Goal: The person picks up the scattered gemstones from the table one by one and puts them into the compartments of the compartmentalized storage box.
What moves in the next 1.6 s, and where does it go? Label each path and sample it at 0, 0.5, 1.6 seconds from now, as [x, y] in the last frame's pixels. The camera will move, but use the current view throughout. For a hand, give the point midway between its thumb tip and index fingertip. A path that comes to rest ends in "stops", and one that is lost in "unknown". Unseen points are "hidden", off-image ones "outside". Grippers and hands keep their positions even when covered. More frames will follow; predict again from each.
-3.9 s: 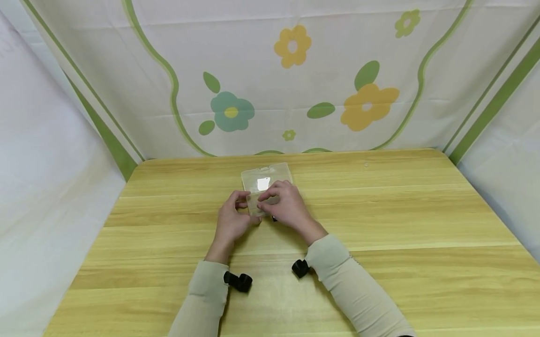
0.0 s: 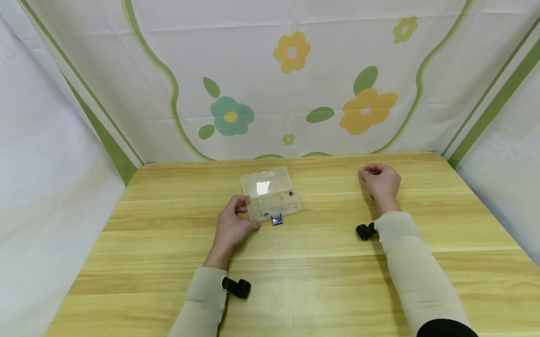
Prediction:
tiny clear gemstone: [363, 169] [352, 176] [310, 181]
right hand: [364, 169] [356, 173] [313, 180]

